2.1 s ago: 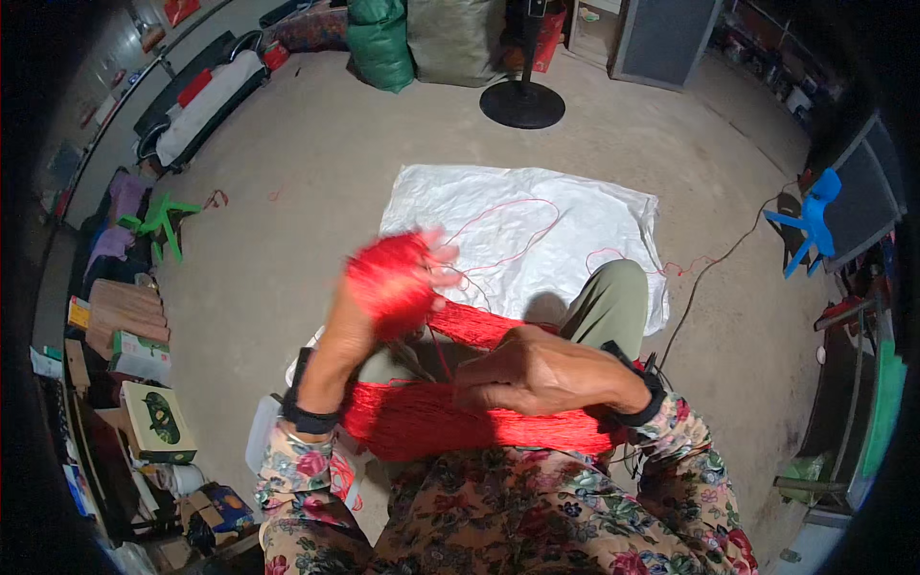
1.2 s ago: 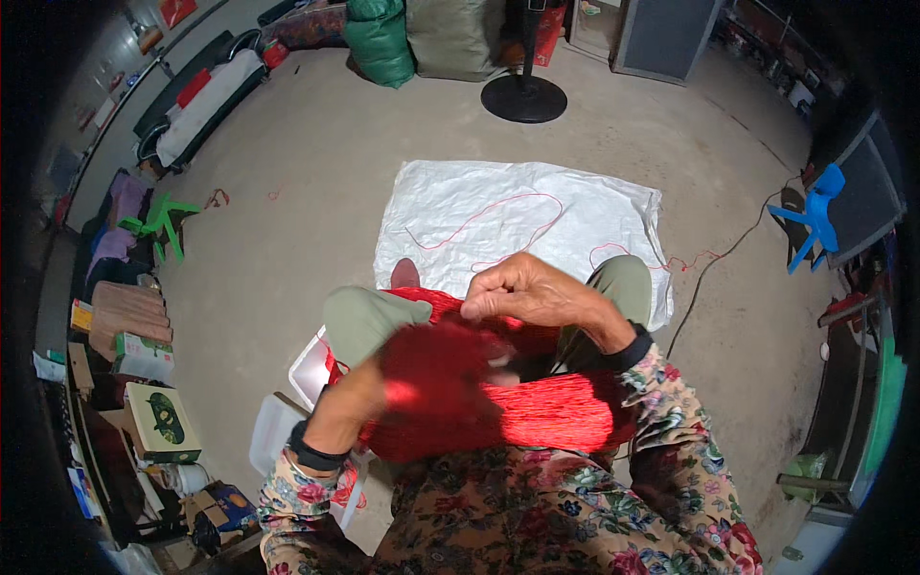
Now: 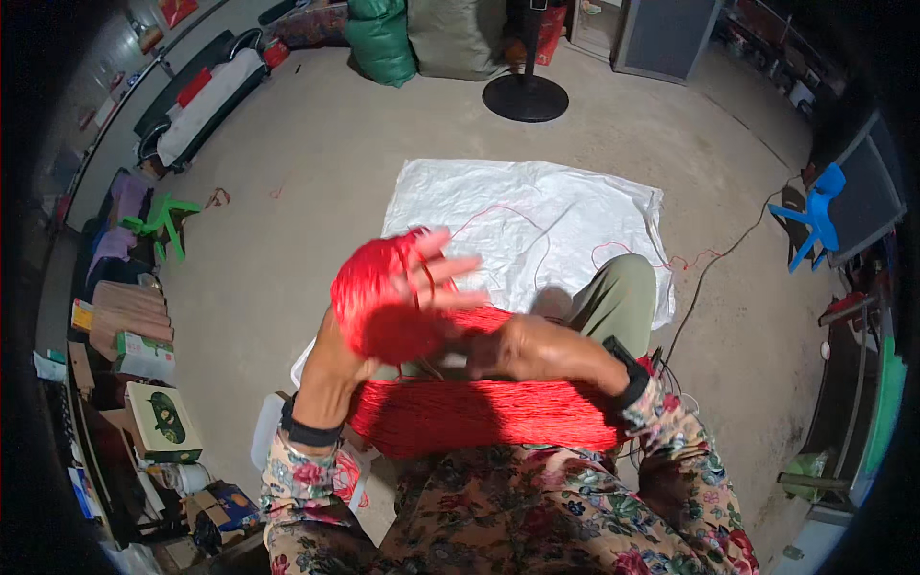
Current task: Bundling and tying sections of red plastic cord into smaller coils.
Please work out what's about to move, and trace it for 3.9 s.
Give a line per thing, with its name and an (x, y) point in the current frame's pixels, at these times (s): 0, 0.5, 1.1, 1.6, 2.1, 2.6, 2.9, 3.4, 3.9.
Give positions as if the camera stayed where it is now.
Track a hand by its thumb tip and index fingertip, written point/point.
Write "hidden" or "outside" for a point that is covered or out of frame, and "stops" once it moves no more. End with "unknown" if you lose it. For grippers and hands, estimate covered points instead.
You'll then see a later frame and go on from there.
small coil of red plastic cord: (385, 298) (378, 293) (378, 270) (358, 293) (342, 301) (443, 349) (463, 346) (470, 322) (481, 311)
left hand: (415, 303)/(464, 260) (402, 281)/(447, 242) (398, 243)/(430, 217) (378, 281)/(429, 248) (383, 291)/(432, 276) (461, 351)/(477, 328) (466, 316)/(512, 311) (471, 347)/(491, 325) (475, 338)/(489, 313)
right hand: (484, 376)/(482, 371) (478, 372)/(465, 366) (475, 382)/(466, 373) (485, 366)/(468, 352) (480, 353)/(460, 344) (487, 343)/(486, 334) (488, 296)/(489, 303) (505, 289)/(501, 296) (520, 290)/(532, 306)

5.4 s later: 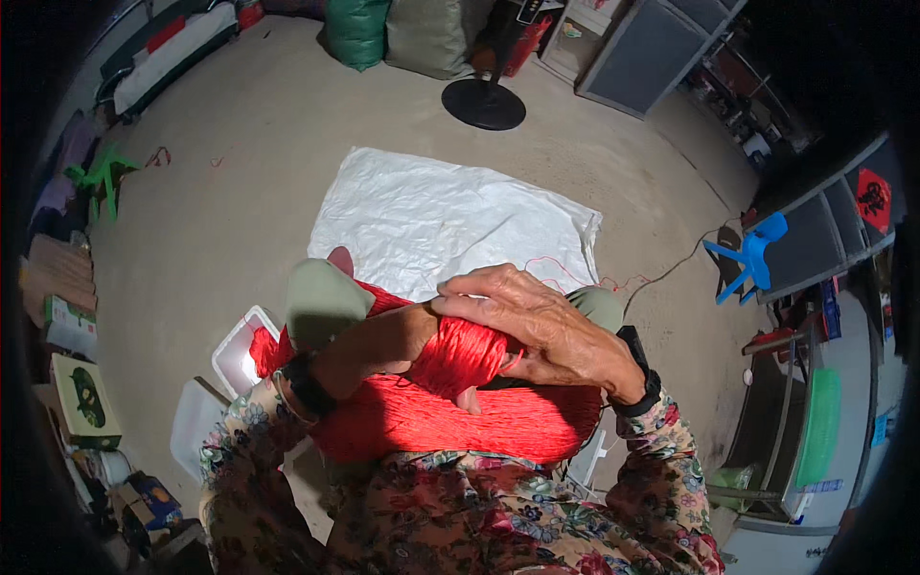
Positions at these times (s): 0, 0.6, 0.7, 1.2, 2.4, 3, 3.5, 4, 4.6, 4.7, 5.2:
small coil of red plastic cord: (461, 355) (463, 370) (465, 370) (472, 381) (463, 330) (444, 274) (440, 267) (434, 262) (407, 256) (402, 251) (389, 233)
left hand: (466, 367)/(489, 344) (465, 388)/(476, 375) (469, 394)/(477, 381) (468, 377)/(466, 381) (428, 313)/(447, 318) (451, 281)/(440, 225) (433, 274)/(440, 243) (412, 270)/(420, 257) (388, 275)/(393, 270) (375, 265)/(383, 258) (355, 245)/(373, 214)
right hand: (485, 374)/(442, 297) (483, 372)/(463, 336) (481, 370)/(466, 337) (486, 374)/(479, 348) (474, 305)/(471, 293) (456, 258)/(446, 246) (455, 258)/(430, 239) (452, 253)/(435, 238) (424, 249)/(408, 233) (417, 230)/(400, 216) (408, 212)/(390, 195)

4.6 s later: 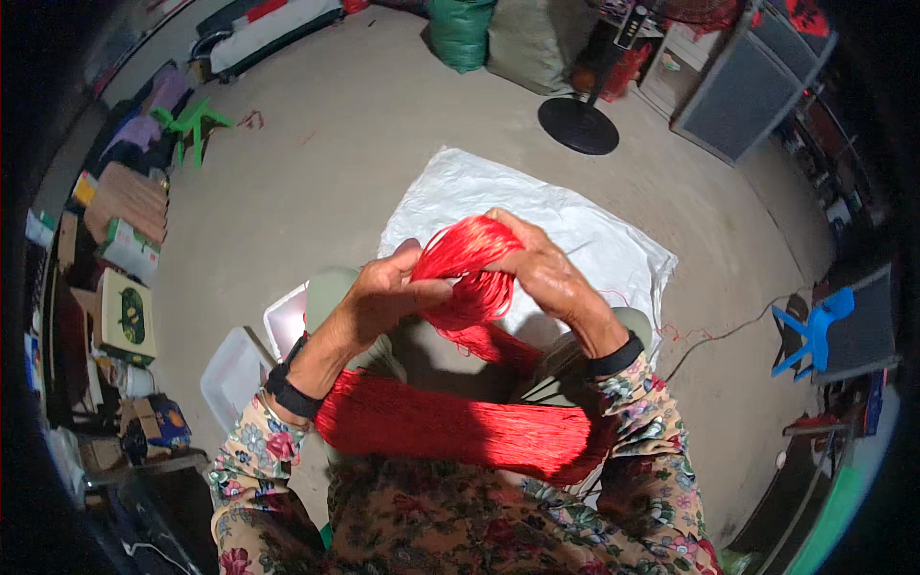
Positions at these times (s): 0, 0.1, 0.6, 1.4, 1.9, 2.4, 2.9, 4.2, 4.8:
small coil of red plastic cord: (467, 270) (463, 265) (452, 247) (467, 254) (456, 256) (461, 254) (452, 281) (591, 308) (628, 368)
left hand: (445, 285)/(452, 279) (434, 273)/(445, 266) (414, 255)/(441, 225) (386, 237)/(423, 250) (392, 239)/(394, 213) (434, 289)/(442, 272) (404, 208)/(435, 217) (535, 402)/(562, 344) (529, 391)/(563, 361)
right hand: (484, 267)/(473, 248) (479, 248)/(467, 232) (473, 230)/(459, 210) (514, 219)/(490, 201) (486, 246)/(465, 215) (473, 239)/(457, 209) (472, 265)/(450, 229) (582, 266)/(613, 259) (637, 337)/(661, 337)

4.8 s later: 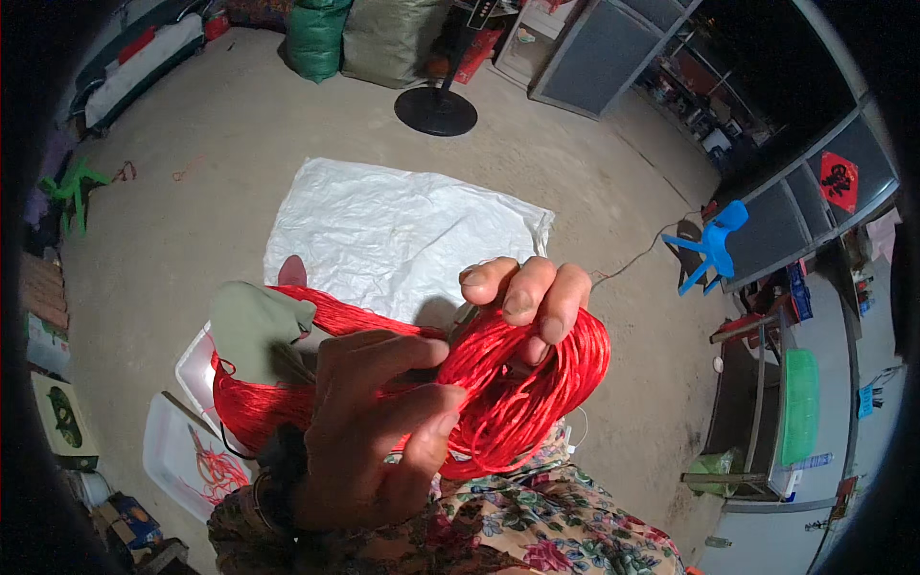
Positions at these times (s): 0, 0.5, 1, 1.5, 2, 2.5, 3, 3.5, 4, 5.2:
small coil of red plastic cord: (520, 381) (542, 394) (565, 393) (561, 369) (518, 288) (471, 231) (454, 206) (446, 211) (454, 230) (432, 263)
left hand: (435, 421)/(454, 395) (476, 429)/(501, 405) (497, 425)/(521, 406) (484, 409)/(474, 397) (412, 301)/(426, 312) (392, 341)/(384, 320) (498, 330)/(499, 327) (413, 297)/(429, 300) (372, 274)/(381, 282) (417, 256)/(409, 170)
right hand: (523, 350)/(549, 341) (571, 351)/(590, 337) (588, 350)/(606, 328) (578, 314)/(582, 302) (549, 237)/(531, 217) (491, 212)/(480, 186) (465, 217)/(463, 181) (473, 166)/(466, 160) (465, 190)/(453, 195) (428, 223)/(424, 212)

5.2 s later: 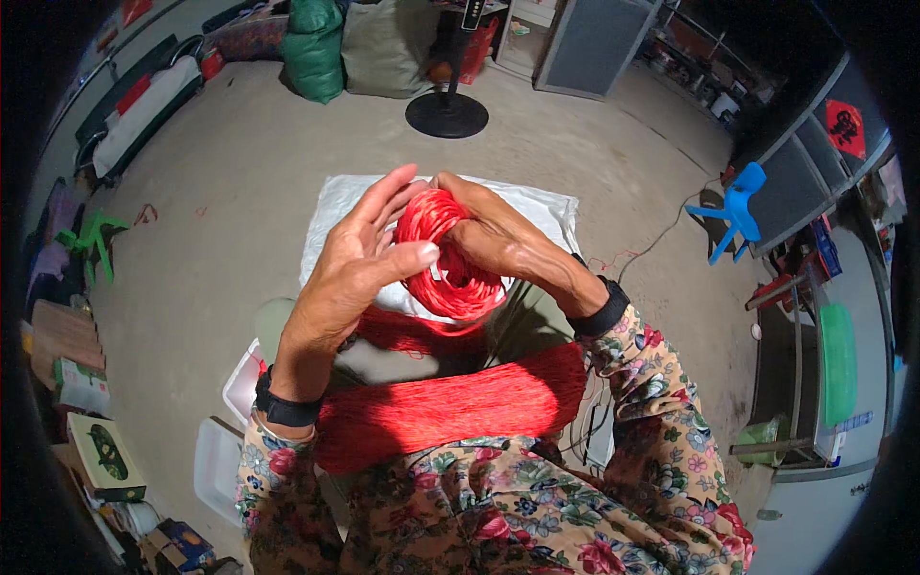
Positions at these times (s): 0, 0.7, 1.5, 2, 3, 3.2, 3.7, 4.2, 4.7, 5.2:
small coil of red plastic cord: (447, 256) (433, 284) (440, 299) (437, 291) (391, 273) (388, 267) (398, 244) (381, 246) (430, 224) (466, 207)
left hand: (434, 243)/(417, 174) (375, 233)/(412, 244) (438, 303)/(441, 291) (418, 291)/(428, 284) (350, 265)/(381, 245) (364, 272)/(381, 257) (382, 249)/(392, 227) (337, 247)/(344, 217) (298, 188)/(303, 188) (294, 200)/(304, 196)
right hand: (440, 221)/(435, 212) (447, 248)/(430, 227) (451, 264)/(434, 241) (452, 252)/(436, 238) (405, 237)/(389, 231) (401, 229)/(384, 220) (396, 196)/(392, 198) (397, 189)/(394, 188) (428, 182)/(431, 154) (471, 174)/(480, 146)

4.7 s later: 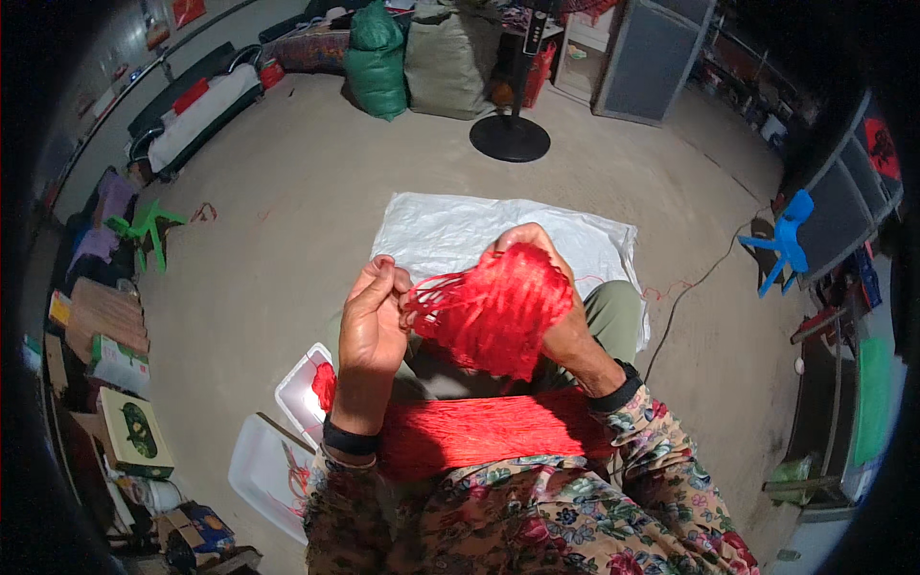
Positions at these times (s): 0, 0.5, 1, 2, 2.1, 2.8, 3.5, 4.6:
small coil of red plastic cord: (496, 309) (526, 311) (501, 314) (497, 341) (497, 341) (495, 328) stops
left hand: (383, 263)/(387, 262) (386, 289)/(394, 284) (424, 280)/(434, 245) (481, 323)/(470, 258) (479, 321)/(470, 257) (482, 310)/(497, 278) (472, 307)/(478, 293) (477, 292)/(479, 290)
right hand: (497, 282)/(499, 256) (532, 286)/(540, 256) (498, 287)/(503, 263) (490, 309)/(482, 284) (490, 310)/(482, 284) (490, 304)/(488, 284) (492, 313)/(494, 293) (508, 321)/(497, 288)

